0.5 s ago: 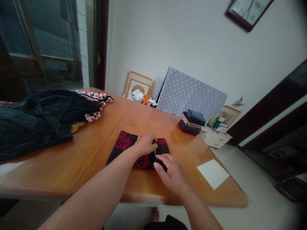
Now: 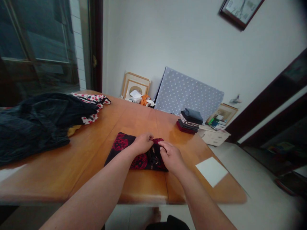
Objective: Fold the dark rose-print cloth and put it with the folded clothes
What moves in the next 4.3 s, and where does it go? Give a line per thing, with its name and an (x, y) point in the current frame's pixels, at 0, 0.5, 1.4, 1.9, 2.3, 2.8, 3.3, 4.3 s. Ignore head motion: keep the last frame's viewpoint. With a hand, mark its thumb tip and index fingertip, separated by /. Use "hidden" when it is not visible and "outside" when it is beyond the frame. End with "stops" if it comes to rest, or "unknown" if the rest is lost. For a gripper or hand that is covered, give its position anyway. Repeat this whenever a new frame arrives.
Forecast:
dark rose-print cloth: (141, 155) (139, 154) (130, 147) (130, 145) (142, 157) (143, 158) (140, 147) (142, 153)
left hand: (151, 143)/(154, 140) (147, 134)/(148, 131) (149, 137)/(151, 135) (152, 139)/(152, 138) (152, 143)/(152, 137) (153, 144)/(153, 144) (163, 157)/(164, 152) (154, 171)/(155, 166)
right hand: (162, 149)/(157, 143) (151, 150)/(151, 142) (146, 152)/(149, 142) (149, 151)/(152, 141) (174, 160)/(174, 153) (166, 166)/(165, 155) (166, 166)/(165, 155) (167, 162)/(164, 164)

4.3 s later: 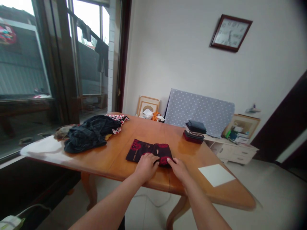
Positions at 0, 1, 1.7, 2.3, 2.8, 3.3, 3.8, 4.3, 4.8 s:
dark rose-print cloth: (151, 151) (146, 150) (138, 147) (140, 149) (143, 150) (163, 159) (160, 157) (164, 159) (162, 158)
left hand: (158, 162)/(160, 160) (142, 156)/(146, 154) (128, 150)/(131, 151) (133, 151)/(132, 150) (137, 154)/(137, 153) (155, 165)/(157, 163) (150, 156)/(150, 154) (157, 159)/(159, 160) (163, 162)/(164, 158)
right hand: (169, 158)/(168, 162) (156, 155)/(161, 147) (135, 161)/(133, 153) (152, 153)/(152, 149) (151, 155)/(154, 151) (179, 160)/(177, 157) (163, 166)/(167, 154) (170, 156)/(169, 151) (166, 160)/(166, 153)

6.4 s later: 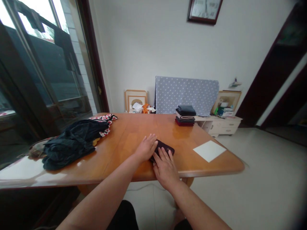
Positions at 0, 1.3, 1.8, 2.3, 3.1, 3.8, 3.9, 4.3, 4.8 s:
left hand: (156, 143)/(157, 138) (160, 152)/(156, 138) (161, 157)/(157, 139) (162, 159)/(157, 139) (162, 160)/(157, 139) (161, 161)/(157, 140) (162, 160)/(157, 140) (168, 158)/(158, 143) (154, 148)/(153, 142)
right hand: (156, 164)/(153, 152) (171, 154)/(175, 161) (170, 155)/(171, 158) (172, 153)/(172, 152) (173, 150)/(170, 149) (166, 151)/(169, 151) (165, 152)/(169, 150) (173, 147)/(172, 145) (161, 148)/(165, 141)

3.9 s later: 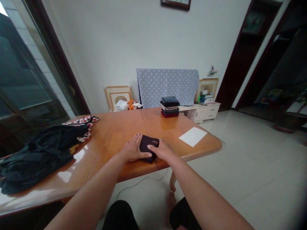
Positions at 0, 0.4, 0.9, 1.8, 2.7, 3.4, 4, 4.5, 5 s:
dark rose-print cloth: (148, 147) (152, 146) (144, 149) (149, 148) (151, 148) (156, 164) (151, 218) (150, 221) outside
left hand: (149, 155)/(142, 135) (154, 151)/(143, 138) (139, 144)/(139, 138) (143, 149)/(145, 147) (147, 159)/(148, 148) (146, 173)/(150, 159) (144, 215)/(145, 193) (142, 209)/(144, 192) (158, 225)/(153, 206)
right hand: (152, 146)/(156, 144) (158, 140)/(158, 139) (147, 143)/(151, 136) (156, 138)/(156, 134) (156, 140)/(159, 139) (164, 147)/(162, 150) (169, 214)/(164, 173) (167, 217)/(170, 169) (163, 211)/(157, 201)

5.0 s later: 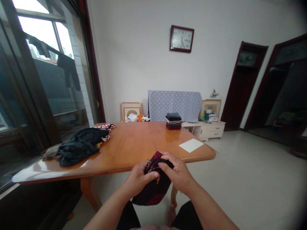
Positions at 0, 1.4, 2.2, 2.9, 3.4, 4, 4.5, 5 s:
dark rose-print cloth: (154, 180) (174, 173) (177, 172) (173, 165) stops
left hand: (159, 174)/(156, 170) (148, 152)/(166, 156) (165, 172)/(170, 167) (162, 160)/(164, 158) (159, 164)/(159, 166) (160, 165)/(163, 163) (164, 165)/(163, 160) (161, 164)/(162, 164)
right hand: (161, 164)/(159, 161) (192, 148)/(184, 149) (196, 151)/(185, 150) (194, 150)/(187, 147) (197, 150)/(190, 148) (196, 152)/(189, 151) (194, 153)/(189, 150) (193, 153)/(187, 152)

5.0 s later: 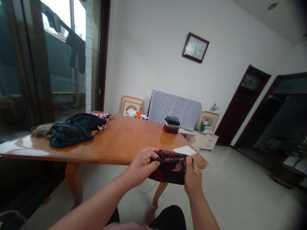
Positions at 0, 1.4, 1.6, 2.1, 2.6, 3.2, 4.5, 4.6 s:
dark rose-print cloth: (169, 167) (166, 176) (165, 177) (159, 181) (153, 176) (137, 181) (122, 151) (122, 151)
left hand: (158, 163)/(159, 164) (172, 175)/(166, 149) (172, 176)/(163, 156) (163, 168)/(154, 168) (157, 166)/(153, 156) (144, 168)/(135, 167) (106, 146)/(116, 147) (106, 146)/(116, 147)
right hand: (189, 158)/(183, 156) (178, 162)/(173, 165) (176, 163)/(173, 167) (171, 161)/(166, 162) (158, 160)/(156, 161) (149, 156)/(146, 166) (121, 164)/(120, 165) (121, 164)/(120, 166)

